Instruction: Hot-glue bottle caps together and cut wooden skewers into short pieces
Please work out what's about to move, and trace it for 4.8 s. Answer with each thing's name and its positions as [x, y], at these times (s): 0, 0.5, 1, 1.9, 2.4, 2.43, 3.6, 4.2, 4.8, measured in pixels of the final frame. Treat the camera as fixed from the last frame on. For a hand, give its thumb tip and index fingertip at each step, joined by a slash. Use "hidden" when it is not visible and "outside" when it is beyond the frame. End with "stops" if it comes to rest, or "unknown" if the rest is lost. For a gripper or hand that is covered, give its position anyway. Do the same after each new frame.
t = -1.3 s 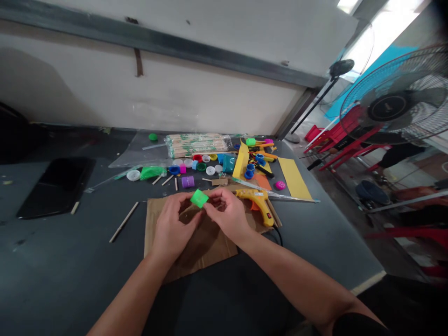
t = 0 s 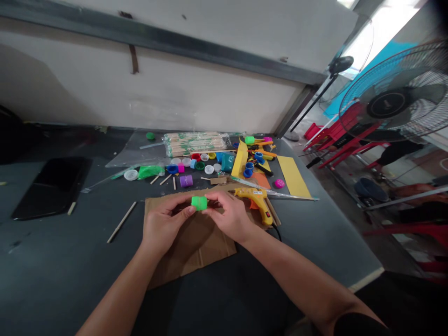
left hand: [195, 206]/[193, 197] [201, 209]/[195, 193] [201, 209]/[196, 201] [199, 210]/[187, 190] [197, 209]/[188, 188] [197, 209]/[188, 188] [197, 214]/[185, 184] [196, 214]/[191, 191] [197, 215]/[191, 190]
right hand: [203, 210]/[204, 199] [202, 210]/[203, 200] [208, 209]/[197, 193] [206, 210]/[198, 192] [203, 209]/[202, 194] [204, 210]/[202, 194] [205, 215]/[200, 198] stops

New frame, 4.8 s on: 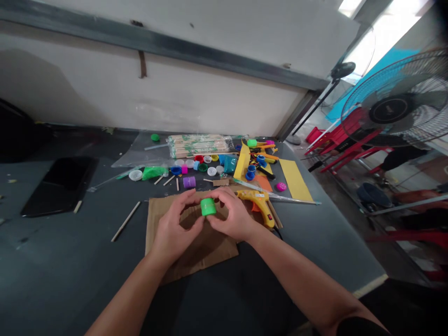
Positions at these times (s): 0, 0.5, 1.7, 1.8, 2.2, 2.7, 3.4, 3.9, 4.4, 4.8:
green glued bottle cap pair: [208, 207] [208, 205] [207, 208] [206, 208] [206, 204] [204, 184] [206, 181] [197, 180] [195, 183] [195, 183]
left hand: [200, 216]/[195, 191] [201, 216]/[194, 190] [199, 217]/[194, 192] [200, 217]/[195, 192] [175, 200]/[181, 194] [167, 201]/[173, 206] [168, 176]/[170, 177] [171, 171]/[173, 182] [185, 189]/[181, 188] [187, 188]/[184, 181]
right hand: [211, 216]/[205, 201] [210, 214]/[206, 197] [208, 217]/[207, 201] [208, 216]/[206, 201] [221, 199]/[217, 182] [210, 182]/[204, 173] [208, 190]/[204, 178] [210, 192]/[204, 178] [193, 186]/[194, 179] [193, 186]/[196, 177]

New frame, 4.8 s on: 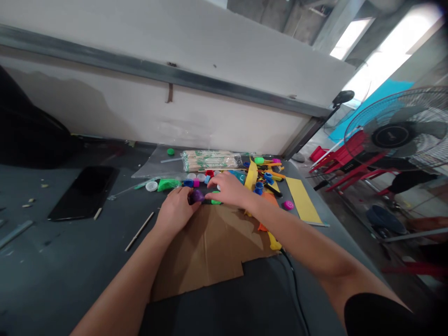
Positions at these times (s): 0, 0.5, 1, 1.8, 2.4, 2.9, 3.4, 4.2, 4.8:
purple glued bottle cap pair: [197, 196] [206, 201] [210, 203] [207, 199] [210, 200] [211, 199] [214, 201] [222, 200] [222, 202]
left hand: [199, 201]/[196, 194] [206, 207]/[205, 202] [207, 211]/[206, 204] [204, 207]/[207, 196] [206, 206]/[210, 195] [207, 204]/[210, 193] [210, 205]/[213, 195] [219, 207]/[219, 194] [218, 206]/[221, 197]
right hand: [204, 199]/[208, 191] [211, 209]/[207, 196] [212, 211]/[209, 201] [211, 207]/[208, 195] [213, 205]/[211, 194] [214, 206]/[212, 193] [218, 207]/[216, 195] [223, 210]/[224, 195] [223, 212]/[225, 196]

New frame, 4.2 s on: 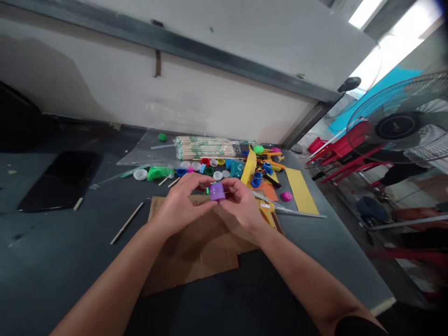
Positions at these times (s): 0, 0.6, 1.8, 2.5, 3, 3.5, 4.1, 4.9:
purple glued bottle cap pair: [217, 191] [218, 193] [219, 191] [189, 186] stops
left hand: [214, 198]/[215, 184] [213, 198]/[216, 188] [218, 198]/[218, 184] [188, 190]/[192, 179] [187, 191]/[191, 178] unknown
right hand: [218, 202]/[219, 186] [219, 204]/[221, 186] [218, 202]/[219, 185] [226, 189]/[227, 174] [225, 191]/[225, 176] [223, 194]/[220, 185] [190, 180]/[179, 182] [210, 175]/[197, 172]

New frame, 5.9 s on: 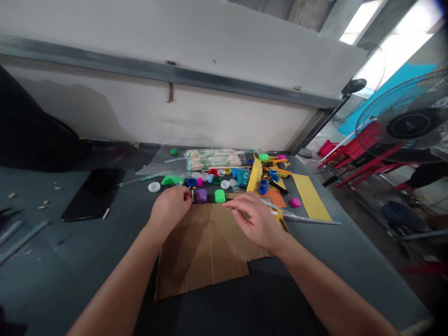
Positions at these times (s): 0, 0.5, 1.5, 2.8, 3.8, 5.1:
bunch of short wooden skewer pieces: [193, 195] [190, 192] [232, 204] [237, 225] [229, 219] [231, 211]
left hand: [187, 196]/[189, 199] [184, 196]/[184, 200] [231, 209]/[225, 205] [207, 193]/[210, 199] [186, 192]/[183, 197] [232, 217]/[233, 219]
right hand: [236, 210]/[223, 207] [237, 209]/[223, 207] [230, 204]/[226, 203] [226, 212]/[228, 216] [218, 226]/[214, 220] [228, 209]/[231, 208]

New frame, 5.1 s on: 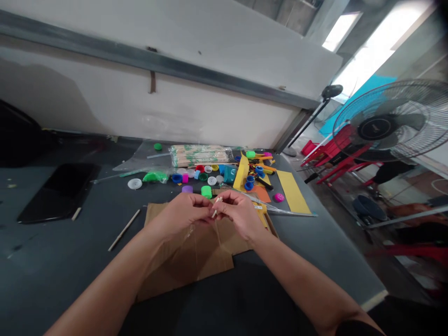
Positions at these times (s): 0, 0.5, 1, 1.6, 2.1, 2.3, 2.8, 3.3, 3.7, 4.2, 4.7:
bunch of short wooden skewer pieces: [216, 207] [204, 223] [205, 220] [213, 205] [214, 205] [216, 207] [215, 207] [214, 204] [216, 204] [218, 201] [219, 207]
left hand: [217, 212]/[218, 214] [203, 221]/[197, 227] [208, 217]/[201, 222] [218, 214]/[218, 217] [220, 215]/[221, 220] [219, 221]/[224, 218] [218, 215]/[220, 220] [220, 214]/[219, 222] [222, 218]/[218, 227] [224, 213]/[222, 223] [225, 215]/[226, 220]
right hand: [213, 205]/[216, 203] [200, 227]/[199, 229] [202, 219]/[202, 220] [209, 206]/[211, 207] [214, 203]/[215, 204] [217, 199]/[217, 202] [215, 200]/[216, 204] [214, 202]/[214, 204] [213, 205]/[212, 205] [216, 201]/[215, 203] [218, 201]/[216, 202]

